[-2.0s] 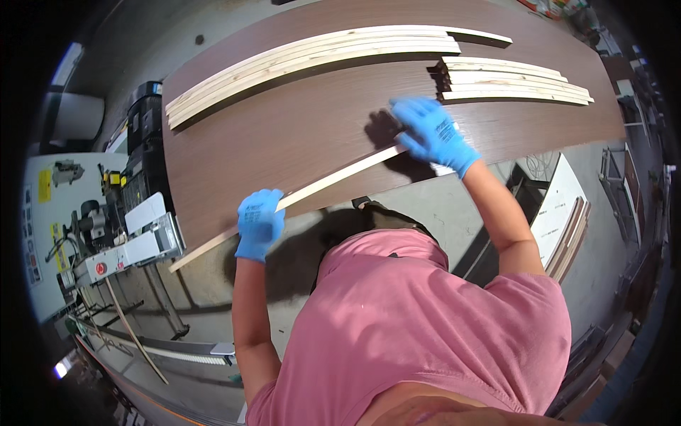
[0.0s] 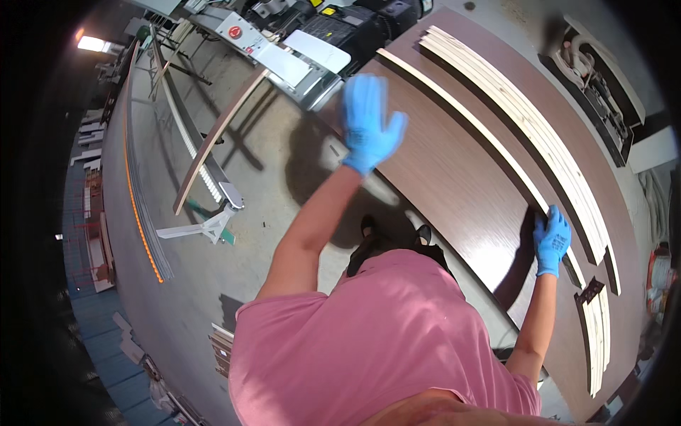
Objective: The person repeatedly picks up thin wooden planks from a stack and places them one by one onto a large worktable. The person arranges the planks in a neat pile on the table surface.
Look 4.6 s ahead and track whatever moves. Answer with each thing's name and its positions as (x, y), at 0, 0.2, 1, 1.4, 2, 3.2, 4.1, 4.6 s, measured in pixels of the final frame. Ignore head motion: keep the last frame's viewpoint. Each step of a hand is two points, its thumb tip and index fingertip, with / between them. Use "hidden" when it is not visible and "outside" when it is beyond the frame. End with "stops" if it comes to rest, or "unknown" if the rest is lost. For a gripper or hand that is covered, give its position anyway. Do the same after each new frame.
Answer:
long wooden plank: (216, 133) (216, 133) (255, 159) (305, 178) (492, 194) (498, 160) (502, 164) (502, 164)
long wooden plank: (160, 77) (160, 77) (160, 77) (160, 77) (160, 77) (160, 77) (160, 77) (213, 134)
left hand: (407, 115)/(392, 84) (262, 132)/(239, 114) (243, 178)/(242, 154) (300, 181)/(315, 159) (492, 209)/(495, 200) (494, 169)/(498, 143) (264, 129)/(235, 116) (230, 148)/(217, 131)
right hand: (541, 216)/(551, 206) (548, 219)/(559, 204) (391, 189)/(392, 159) (407, 195)/(409, 166) (534, 267)/(541, 263) (536, 220)/(547, 198) (470, 184)/(488, 161) (421, 179)/(434, 163)

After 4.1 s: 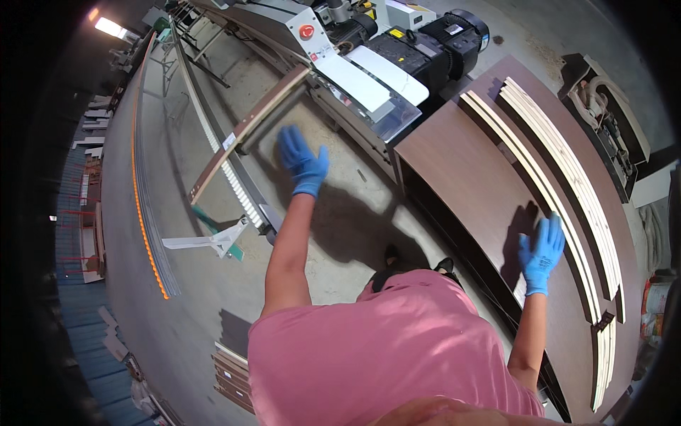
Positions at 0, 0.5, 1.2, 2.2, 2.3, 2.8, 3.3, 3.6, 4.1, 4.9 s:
long wooden plank: (240, 130) (262, 141) (360, 224) (545, 230) (541, 224) (534, 212) (537, 203) stops
short wooden plank: hidden hidden (273, 83) (273, 83) (273, 83) (273, 83) (273, 83) (273, 83) (295, 108) (414, 182)
left hand: (323, 147)/(294, 126) (267, 159)/(255, 137) (296, 229)/(306, 205) (529, 218)/(543, 203) (530, 218)/(548, 198) (533, 218)/(556, 196) (493, 191)/(493, 154) (347, 150)/(322, 125) (281, 137)/(267, 114) (344, 211)/(350, 187)
right hand: (526, 234)/(545, 216) (486, 226)/(500, 212) (442, 249)/(458, 217) (566, 280)/(573, 277) (563, 278)/(579, 271) (557, 261)/(580, 249) (562, 260)/(584, 249) (509, 233)/(531, 215) (486, 223)/(501, 208) (472, 229)/(492, 214)

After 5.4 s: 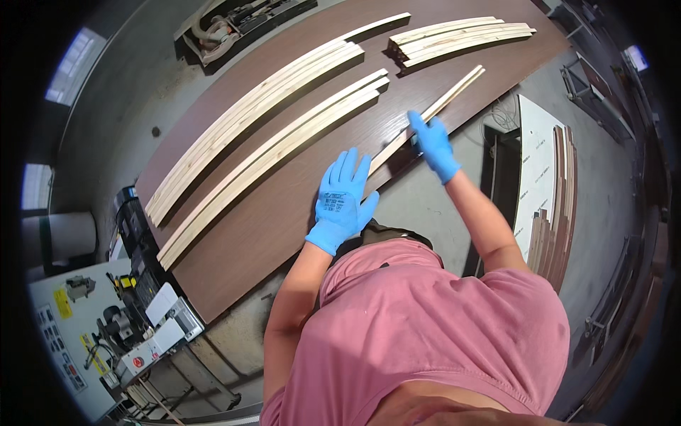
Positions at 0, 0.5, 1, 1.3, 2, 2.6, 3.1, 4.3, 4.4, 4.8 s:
short wooden plank: (426, 117) (464, 79) (470, 75) (473, 66) stops
long wooden plank: (162, 405) (162, 405) (162, 405) (162, 405) (162, 405) outside (206, 419) (259, 239) (267, 215) (271, 185)
left hand: (370, 195)/(362, 158) (360, 184)/(350, 157) (364, 181)/(354, 153) (363, 182)/(349, 158) (244, 367)/(227, 382) (229, 395)/(216, 408) (234, 394)/(221, 398) (261, 248)/(253, 245) (270, 225)/(261, 222) (272, 192)/(240, 176)
right hand: (408, 115)/(411, 125) (475, 66)/(480, 71) (481, 54)/(483, 66) (472, 52)/(485, 65) (252, 262)/(235, 247) (256, 253)/(240, 240) (258, 251)/(243, 236) (319, 188)/(305, 183) (330, 172)/(319, 166) (332, 147)/(327, 139)

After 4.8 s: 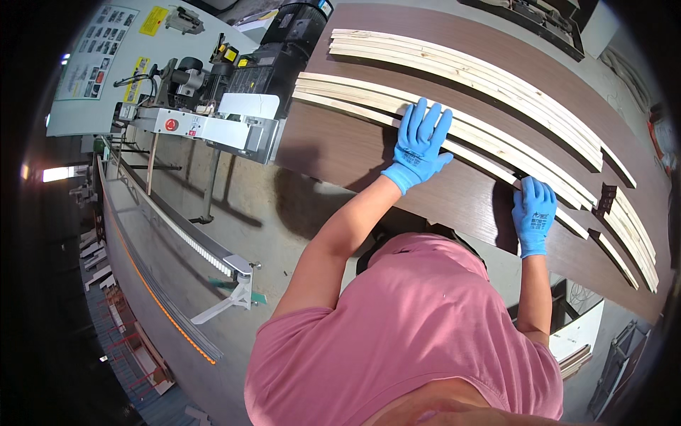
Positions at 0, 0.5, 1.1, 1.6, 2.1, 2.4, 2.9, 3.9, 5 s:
long wooden plank: (452, 147) (454, 144) (464, 128) stops
short wooden plank: (151, 163) (151, 163) (151, 163) (151, 163) (151, 163) (215, 169) (243, 185) (580, 283) (614, 269)
left hand: (450, 155)/(452, 119) (452, 153)/(451, 107) (294, 198)/(280, 199) (303, 250)/(303, 251) (230, 214)/(207, 210) (215, 208)/(191, 200) (234, 221)/(216, 206) (468, 260)/(490, 228) (468, 248)/(486, 225)
right hand: (520, 189)/(525, 182) (500, 178)/(515, 148) (479, 157)/(496, 121) (493, 152)/(504, 115) (386, 181)/(394, 157) (387, 182)/(395, 159) (383, 182)/(393, 161) (587, 262)/(577, 264) (622, 268)/(617, 273)

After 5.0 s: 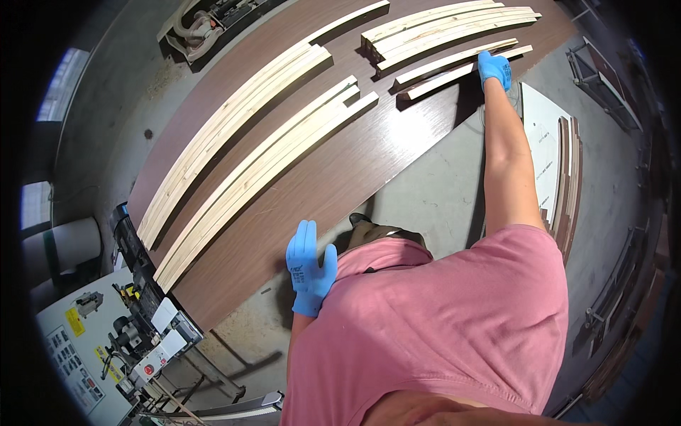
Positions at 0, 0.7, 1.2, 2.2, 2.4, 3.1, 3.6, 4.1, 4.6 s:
long wooden plank: (179, 405) (179, 405) (179, 405) (179, 405) (183, 425) (197, 420) (205, 411) (257, 302) (355, 223)
left hand: (328, 247)/(311, 224) (326, 245)/(308, 222) (260, 282)/(232, 278) (229, 388)/(216, 398) (226, 387)/(209, 395) (237, 387)/(222, 386) (257, 379)/(235, 370) (264, 336)/(248, 318) (316, 273)/(308, 247)
right hand: (483, 54)/(488, 61) (479, 43)/(496, 54) (293, 207)/(281, 191) (241, 246)/(237, 237) (239, 250)/(238, 241) (239, 249)/(237, 238) (237, 263)/(233, 250) (337, 116)/(330, 100) (419, 23)/(416, 3)

